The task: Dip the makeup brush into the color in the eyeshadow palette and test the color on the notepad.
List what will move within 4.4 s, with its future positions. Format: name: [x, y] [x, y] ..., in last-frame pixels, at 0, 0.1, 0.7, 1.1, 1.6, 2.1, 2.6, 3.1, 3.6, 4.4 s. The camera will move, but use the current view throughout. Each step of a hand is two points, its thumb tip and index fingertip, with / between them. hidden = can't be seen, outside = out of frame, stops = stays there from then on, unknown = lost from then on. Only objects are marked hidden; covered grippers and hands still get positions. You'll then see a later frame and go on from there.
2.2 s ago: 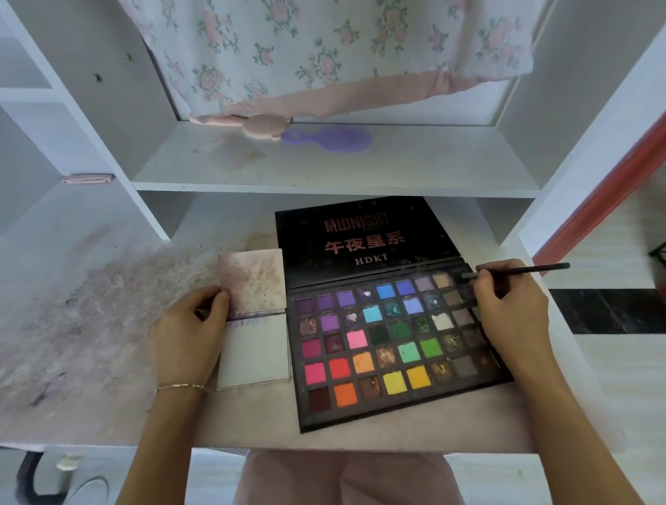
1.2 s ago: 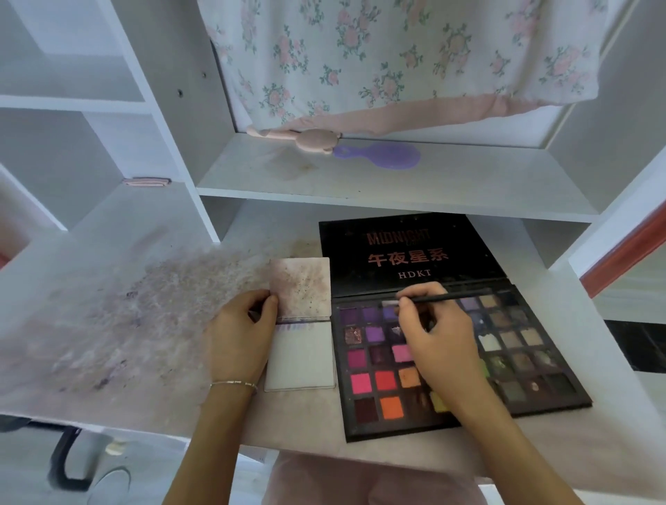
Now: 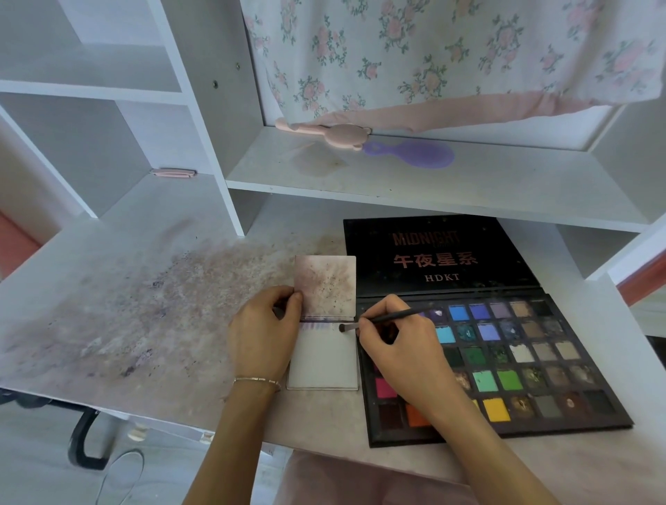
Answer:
black makeup brush: [387, 318] [387, 317] [433, 302] [484, 322] [479, 331] [470, 334] [467, 339] [481, 336] [387, 336] [374, 339]
left hand: [294, 291]/[298, 290] [295, 290]/[299, 290] [294, 291]/[299, 291] [302, 299]/[307, 304] [316, 309]/[320, 312] [316, 310]/[321, 313] [315, 311]/[320, 314] [317, 310]/[323, 316] [314, 315]/[318, 312] [314, 314]/[318, 310]
right hand: [356, 318]/[360, 325] [357, 317]/[361, 324] [395, 298]/[394, 300] [443, 316]/[437, 315] [441, 333]/[435, 338] [433, 337]/[423, 342] [427, 342]/[419, 348] [440, 336]/[433, 345] [356, 341]/[352, 339] [348, 344]/[344, 348]

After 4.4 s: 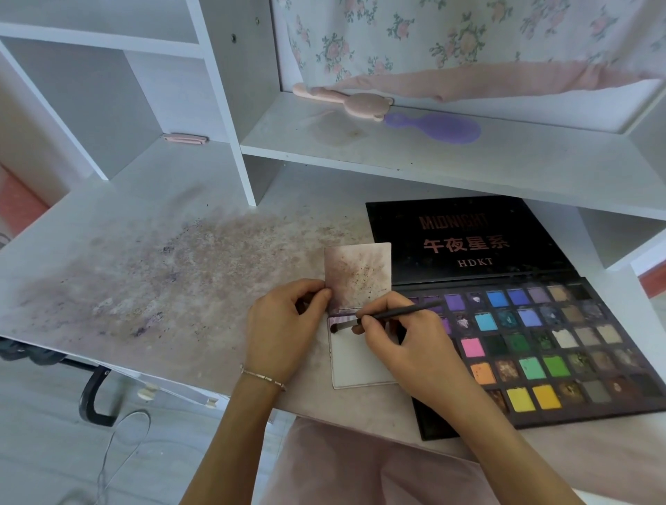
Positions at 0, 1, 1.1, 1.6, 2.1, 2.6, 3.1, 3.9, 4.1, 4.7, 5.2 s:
black makeup brush: [386, 314] [384, 317] [384, 316] [384, 316] [472, 299] [519, 302] [512, 316] [509, 322] [509, 323] [464, 321] [398, 314]
right hand: [359, 319]/[355, 322] [356, 320]/[355, 325] [356, 319]/[355, 322] [356, 319]/[355, 323] [434, 295]/[420, 286] [478, 308]/[470, 311] [466, 318]/[462, 319] [464, 324]/[463, 330] [465, 323]/[462, 328] [428, 320]/[418, 320] [367, 314]/[368, 319]

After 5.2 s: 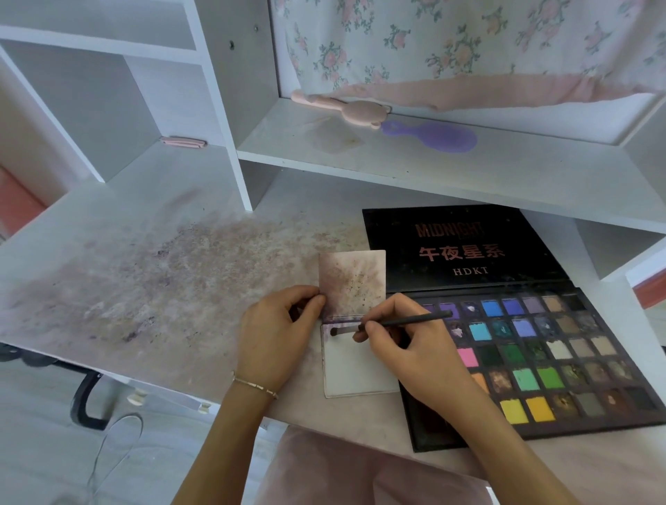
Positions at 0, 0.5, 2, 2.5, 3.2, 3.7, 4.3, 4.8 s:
black makeup brush: [391, 323] [386, 327] [384, 327] [414, 311] [542, 313] [512, 318] [513, 317] [532, 313]
right hand: [360, 322]/[361, 327] [358, 328]/[359, 333] [357, 330]/[358, 333] [386, 306]/[371, 296] [497, 313]/[490, 314] [476, 320]/[472, 330] [478, 321]/[474, 328] [489, 315]/[486, 314]

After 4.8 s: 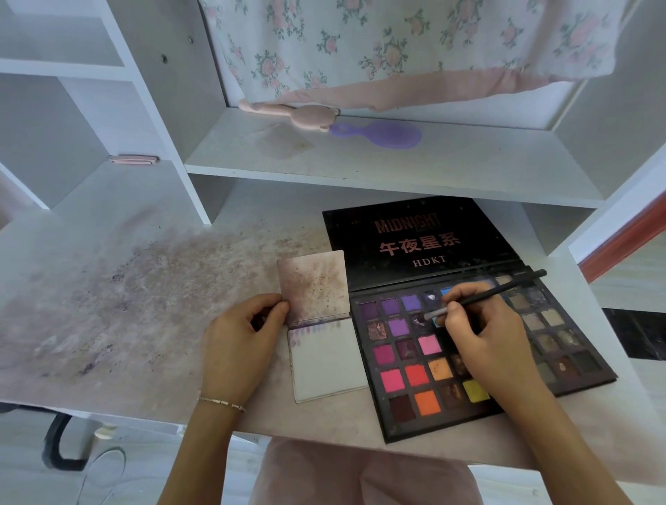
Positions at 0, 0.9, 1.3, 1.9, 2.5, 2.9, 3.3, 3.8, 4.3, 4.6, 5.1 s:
black makeup brush: [482, 295] [356, 319] [353, 322] [354, 321] [352, 322] [353, 324] [401, 304] [523, 291] [506, 317] stops
right hand: [445, 302]/[440, 301] [329, 324]/[329, 327] [326, 328]/[328, 329] [326, 328]/[328, 329] [325, 326]/[327, 328] [326, 329]/[328, 332] [370, 303]/[358, 297] [482, 292]/[474, 290] [464, 311]/[461, 311] [465, 315]/[462, 321] [465, 315]/[461, 319]

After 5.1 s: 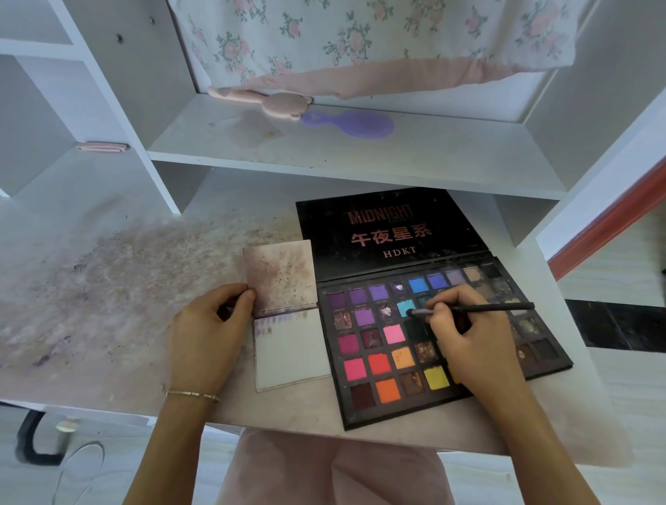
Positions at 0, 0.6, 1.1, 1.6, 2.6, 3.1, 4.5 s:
black makeup brush: [470, 309] [365, 307] [325, 308] [322, 310] [322, 309] [341, 297] [482, 291]
right hand: [429, 304]/[424, 308] [332, 309]/[329, 310] [299, 310]/[296, 313] [297, 312]/[296, 316] [298, 311]/[294, 314] [313, 299]/[301, 298] [444, 294]/[442, 297]

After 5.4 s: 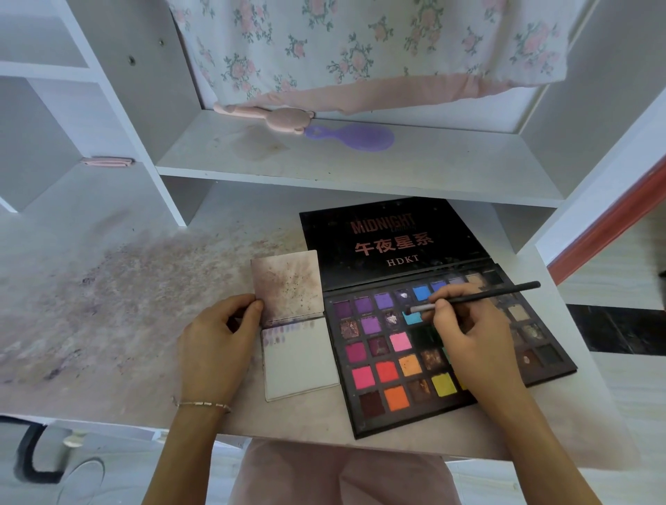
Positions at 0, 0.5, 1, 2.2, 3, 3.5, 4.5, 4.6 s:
black makeup brush: [471, 298] [348, 308] [334, 312] [333, 314] [333, 314] [411, 297] [510, 296] [505, 297]
right hand: [432, 301]/[429, 300] [319, 315]/[317, 319] [308, 319]/[308, 324] [306, 321]/[306, 323] [305, 320]/[305, 325] [379, 294]/[367, 291] [471, 296]/[467, 296] [469, 298]/[464, 298]

